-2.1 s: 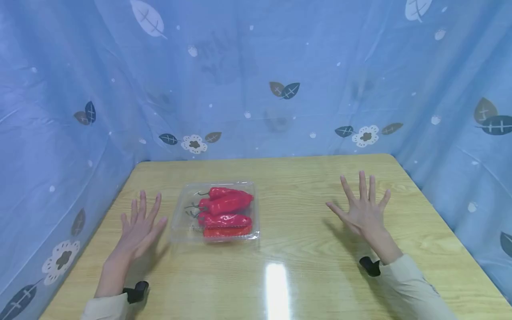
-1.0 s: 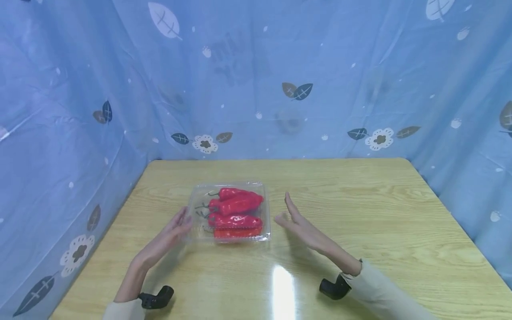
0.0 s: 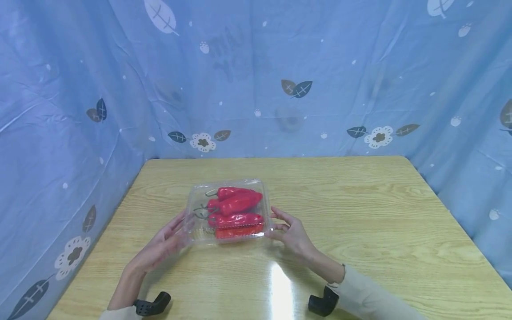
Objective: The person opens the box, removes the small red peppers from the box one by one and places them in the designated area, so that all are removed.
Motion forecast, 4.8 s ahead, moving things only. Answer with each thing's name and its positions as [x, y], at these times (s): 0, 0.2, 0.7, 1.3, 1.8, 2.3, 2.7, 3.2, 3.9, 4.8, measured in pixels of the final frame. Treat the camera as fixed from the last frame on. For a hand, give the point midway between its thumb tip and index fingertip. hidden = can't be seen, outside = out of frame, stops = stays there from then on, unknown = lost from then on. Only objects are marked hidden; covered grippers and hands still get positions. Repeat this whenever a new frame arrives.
clear plastic clamshell box: [228, 212] [229, 212] [228, 214] [230, 215] [226, 207] [223, 220] [222, 227] stops
small red pepper: [240, 203] [240, 203] [240, 203] [240, 203] [240, 203] [240, 203] [240, 203] [240, 203] [240, 203] [225, 234]
left hand: [185, 224] [185, 223] [184, 223] [191, 228] [189, 234] [176, 257] [172, 261] stops
right hand: [270, 221] [271, 220] [270, 221] [268, 206] [264, 152] [257, 155] [255, 168] [254, 164] [260, 191] [228, 234]

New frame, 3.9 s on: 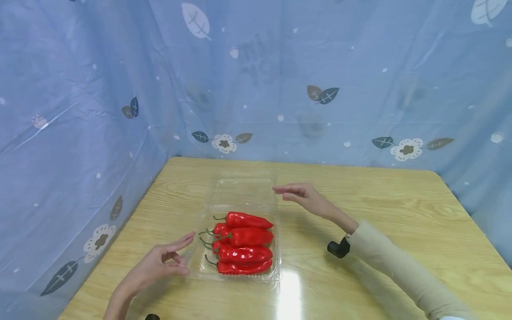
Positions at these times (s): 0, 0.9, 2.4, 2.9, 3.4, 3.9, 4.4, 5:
small red pepper: [250, 236] [245, 236] [284, 224] [316, 228] [324, 223] [325, 209] [309, 188] [294, 185]
right hand: [280, 195] [246, 236] [268, 228] [300, 229] [310, 217] [316, 192] [309, 168] [297, 168]

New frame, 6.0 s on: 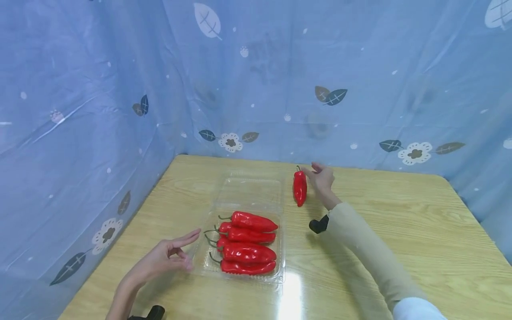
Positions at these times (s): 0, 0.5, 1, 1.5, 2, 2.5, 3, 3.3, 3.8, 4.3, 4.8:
small red pepper: [254, 221] [254, 221] [254, 221] [254, 221] [248, 224] [247, 225] [250, 224] [249, 226] [252, 227] [284, 229] [334, 238]
right hand: [309, 166] [292, 202] [281, 233] [246, 222] [231, 226] [237, 227] [239, 224] [239, 228] [239, 231] [272, 234] [322, 239]

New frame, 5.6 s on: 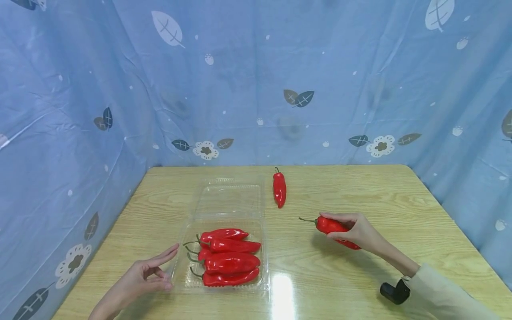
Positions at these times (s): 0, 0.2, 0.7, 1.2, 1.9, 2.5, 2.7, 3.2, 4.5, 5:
small red pepper: [337, 231] [337, 227] [328, 198] [314, 185] [307, 187] stops
right hand: [327, 226] [327, 216] [327, 181] [315, 171] [308, 173] [310, 171] [317, 169] [316, 170] [213, 251] [201, 250]

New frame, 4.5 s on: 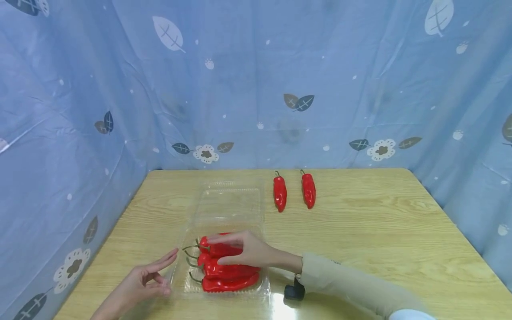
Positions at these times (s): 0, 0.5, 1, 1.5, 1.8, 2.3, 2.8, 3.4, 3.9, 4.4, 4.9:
small red pepper: [229, 251] [223, 251] [230, 244] [232, 241] [231, 240] [235, 242] [258, 250] [299, 252] [341, 248] [354, 232] [356, 213]
right hand: [212, 255] [200, 253] [213, 247] [214, 246] [216, 246] [222, 253] [247, 258] [286, 256] [327, 244] [343, 221] [352, 196]

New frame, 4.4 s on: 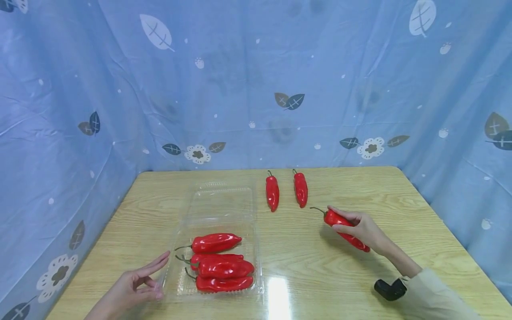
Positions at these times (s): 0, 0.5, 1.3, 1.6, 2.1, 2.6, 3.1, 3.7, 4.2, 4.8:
small red pepper: [346, 229] [347, 211] [334, 190] [333, 189] [330, 192] [329, 193] stops
right hand: [334, 219] [343, 194] [335, 175] [334, 175] [331, 178] [332, 179] [330, 179] [335, 171] [316, 190] [261, 242]

